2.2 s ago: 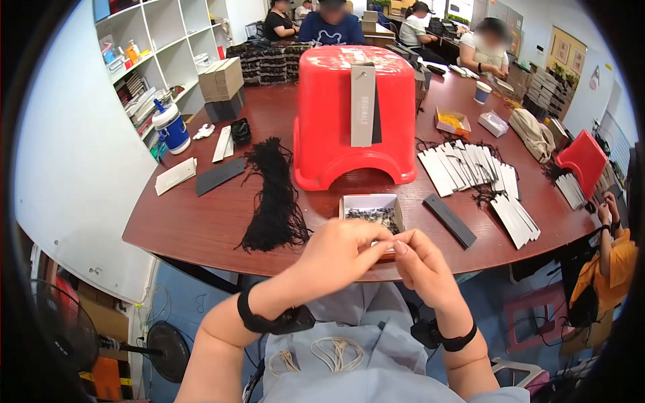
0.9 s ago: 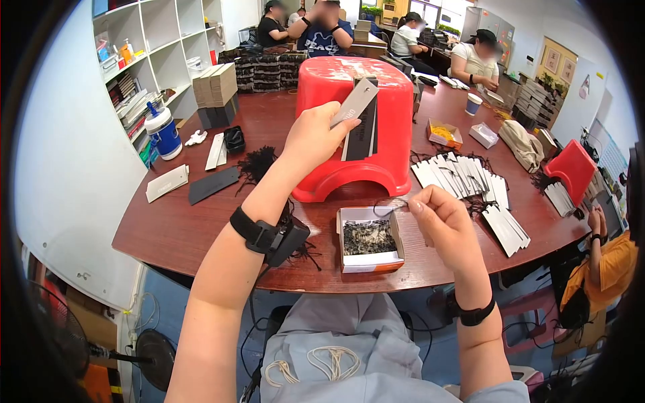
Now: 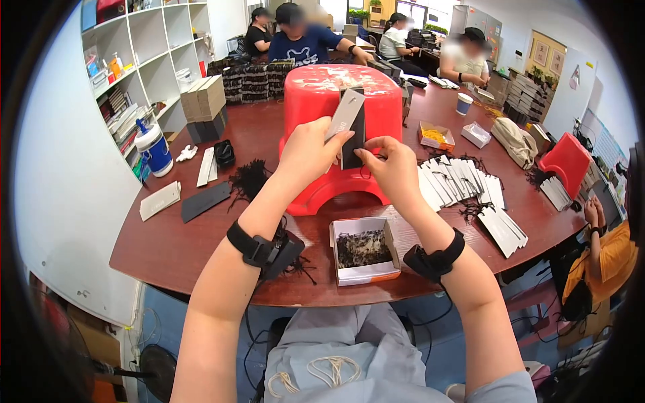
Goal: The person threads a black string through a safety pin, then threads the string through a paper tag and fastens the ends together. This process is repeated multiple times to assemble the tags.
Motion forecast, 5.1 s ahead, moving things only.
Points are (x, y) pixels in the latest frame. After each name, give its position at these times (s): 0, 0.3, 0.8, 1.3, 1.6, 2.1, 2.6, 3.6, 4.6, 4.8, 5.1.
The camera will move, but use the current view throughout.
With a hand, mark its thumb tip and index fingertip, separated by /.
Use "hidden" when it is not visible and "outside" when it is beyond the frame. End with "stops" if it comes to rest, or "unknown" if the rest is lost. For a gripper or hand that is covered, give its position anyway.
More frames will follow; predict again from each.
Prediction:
grey paper tag with black backing tag: (343, 119) (344, 123) (342, 128) (340, 132) (341, 131) (340, 131) (342, 131) (338, 131) (334, 177) (332, 206) (348, 241)
black string: (367, 169) (366, 175) (363, 178) (384, 160) (348, 88) (361, 99) (366, 84) (369, 128) (360, 119) (392, 146) (469, 145)
left hand: (349, 134)/(337, 138) (354, 135)/(341, 142) (343, 132)/(328, 144) (344, 122)/(350, 128) (343, 124)/(349, 128) (344, 125)/(350, 130) (344, 126)/(349, 131) (338, 113)/(343, 96) (342, 160)/(354, 143) (342, 186)/(355, 166) (344, 210)/(354, 185)
right hand: (359, 153)/(370, 150) (361, 157)/(368, 157) (354, 164)/(361, 165) (385, 146)/(386, 147) (365, 79)/(365, 82) (373, 109)/(375, 108) (383, 88)/(379, 84) (382, 147)/(359, 139) (383, 96)/(379, 103) (444, 98)/(437, 104) (478, 149)/(457, 103)

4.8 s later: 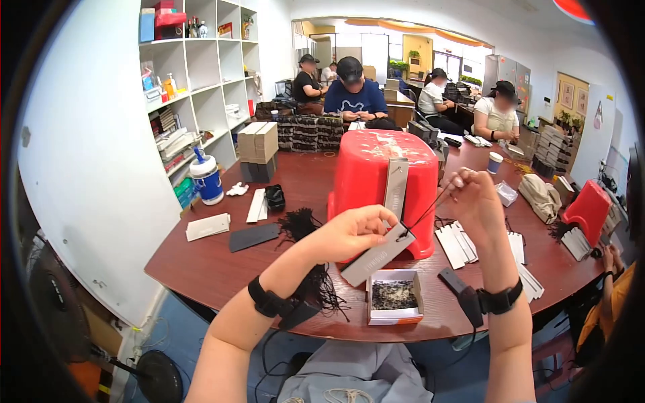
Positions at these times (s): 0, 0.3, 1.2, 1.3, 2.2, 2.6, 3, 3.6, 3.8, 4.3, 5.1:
grey paper tag with black backing tag: (378, 255) (386, 280) (394, 320) (395, 326) (393, 338) (382, 350) (418, 297) (510, 283) (505, 284) (495, 278) hidden
black string: (427, 211) (483, 213) (452, 259) (456, 262) (434, 290) (437, 290) (402, 264) (490, 268) (487, 268) hidden hidden
left hand: (386, 240)/(397, 226) (387, 258)/(396, 240) (403, 304)/(409, 289) (404, 312)/(411, 298) (400, 320)/(405, 304) (390, 329)/(395, 314) (404, 281)/(402, 272) (405, 294)/(408, 282) (401, 298)/(403, 286) (328, 282)/(333, 277) (342, 296)/(344, 294)
right hand: (469, 173)/(464, 178) (489, 216)/(477, 180) (461, 276)/(462, 232) (467, 269)/(464, 228) (441, 287)/(439, 280) (473, 252)/(467, 254) (440, 303)/(443, 283) (516, 292)/(519, 276) (514, 287)/(516, 273) (502, 282)/(507, 267) (464, 303)/(465, 291)

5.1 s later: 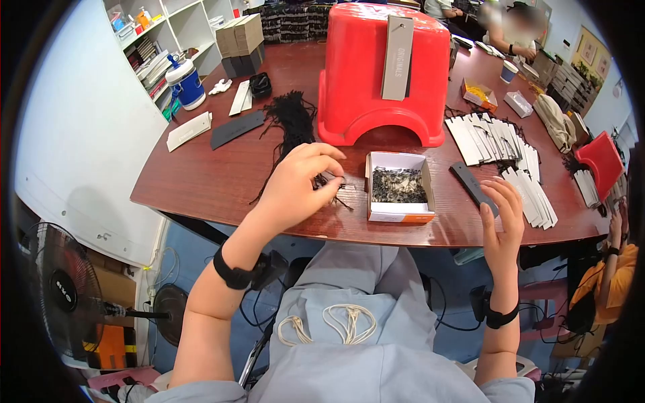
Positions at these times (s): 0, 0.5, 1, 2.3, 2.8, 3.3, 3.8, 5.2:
black string: (338, 191) (432, 191) (438, 159) (401, 257) (430, 223) (351, 195) (375, 188) (382, 191)
left hand: (334, 181)/(336, 179) (419, 162)/(425, 155) (400, 169)/(409, 161) (385, 178)/(400, 177) (417, 228)/(427, 217) (339, 172)/(351, 170) (385, 180)/(386, 177) (393, 187)/(393, 181)
right hand: (486, 205)/(488, 189) (421, 224)/(397, 224) (481, 220)/(470, 201) (395, 250)/(384, 259) (393, 245)/(398, 251) (394, 199)/(391, 184) (415, 175)/(413, 161) (410, 186)/(414, 162)

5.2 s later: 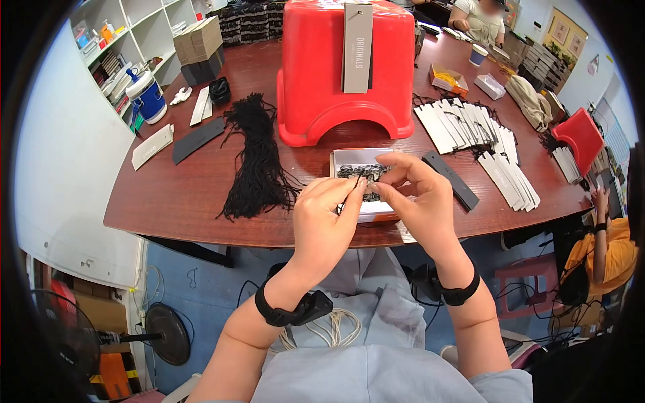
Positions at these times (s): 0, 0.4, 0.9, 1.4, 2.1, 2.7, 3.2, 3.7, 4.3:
black string: (349, 193) (346, 191) (368, 196) (378, 205) (364, 208) (372, 234) (374, 226) (370, 219) (345, 207)
left hand: (360, 189)/(360, 181) (360, 192)/(363, 182) (370, 209)/(380, 210) (378, 213)/(386, 220) (359, 223)/(354, 183) (370, 236)/(378, 220) (371, 219)/(376, 211) (357, 220)/(365, 219) (361, 200)/(362, 191)
right hand: (378, 186)/(381, 159) (382, 184)/(384, 164) (387, 189)/(373, 185) (382, 195)/(375, 197) (389, 196)/(383, 192) (386, 211)/(372, 213) (379, 200)/(365, 204) (386, 206)/(369, 202) (370, 204)/(373, 193)

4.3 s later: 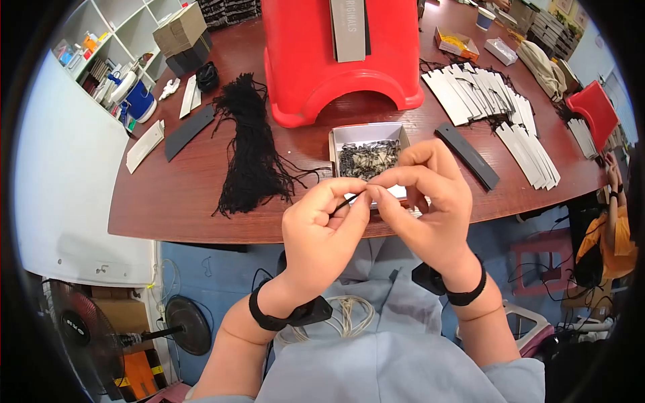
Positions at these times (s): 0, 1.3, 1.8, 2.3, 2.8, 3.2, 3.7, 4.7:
black string: (346, 203) (386, 216) (397, 226) (394, 210) (428, 136) (439, 128) (401, 31) (372, 9)
grey paper tag with black backing tag: (349, 22) (349, 22) (349, 22) (349, 22) (349, 22) (335, 1) (334, 8) (341, 8)
left hand: (365, 193)/(366, 181) (374, 220)/(370, 187) (380, 260)/(395, 217) (347, 229)/(354, 219) (380, 78)/(369, 80) (350, 14)/outside (326, 9)/(305, 19) (327, 10)/(311, 19)
right hand: (376, 197)/(379, 185) (398, 210)/(385, 213) (420, 207)/(422, 199) (449, 203)/(453, 190) (429, 145)/(422, 175) (444, 141)/(438, 167) (407, 46)/(404, 71) (374, 19)/(365, 23)

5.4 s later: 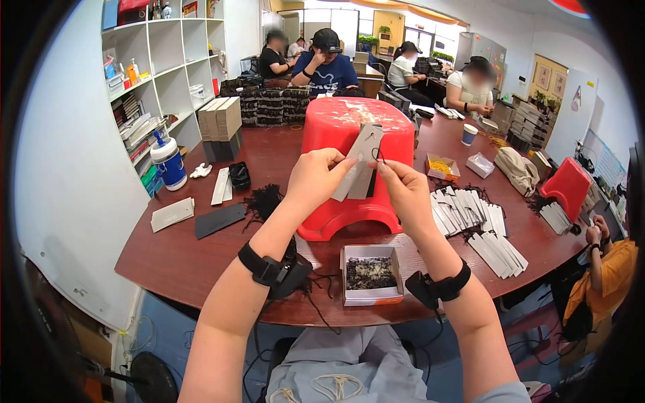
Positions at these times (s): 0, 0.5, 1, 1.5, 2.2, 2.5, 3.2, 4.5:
black string: (377, 154) (380, 148) (396, 175) (378, 158) (410, 239) (424, 243) (401, 247) hidden
grey paper tag with black backing tag: (357, 162) (363, 167) (358, 174) (350, 196) (363, 291) (358, 302) (419, 280) hidden
left hand: (352, 160)/(342, 164) (357, 156)/(354, 155) (360, 161)/(370, 151) (355, 183)/(364, 176) (374, 270)/(381, 261) (369, 289)/(373, 280) (399, 272)/(399, 261) (369, 329)/(378, 322)
right hand: (380, 167)/(370, 165) (377, 163)/(370, 166) (398, 166)/(379, 167) (389, 141)/(383, 145) (411, 249)/(404, 216) (473, 204)/(476, 202) (439, 280)/(441, 279) (396, 275)/(395, 267)

